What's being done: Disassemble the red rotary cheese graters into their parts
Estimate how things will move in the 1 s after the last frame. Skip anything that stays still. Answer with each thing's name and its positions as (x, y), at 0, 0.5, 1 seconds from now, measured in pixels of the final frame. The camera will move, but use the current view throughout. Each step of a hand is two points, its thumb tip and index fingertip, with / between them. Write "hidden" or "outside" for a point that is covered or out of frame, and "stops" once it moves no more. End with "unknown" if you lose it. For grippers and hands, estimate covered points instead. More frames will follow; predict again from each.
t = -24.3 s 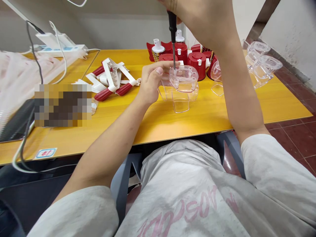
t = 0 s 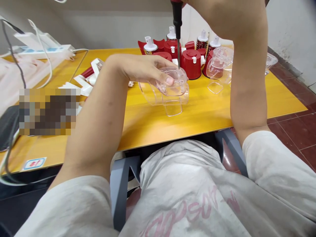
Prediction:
left hand: (176, 90)/(180, 84) (175, 66)/(182, 75) unknown

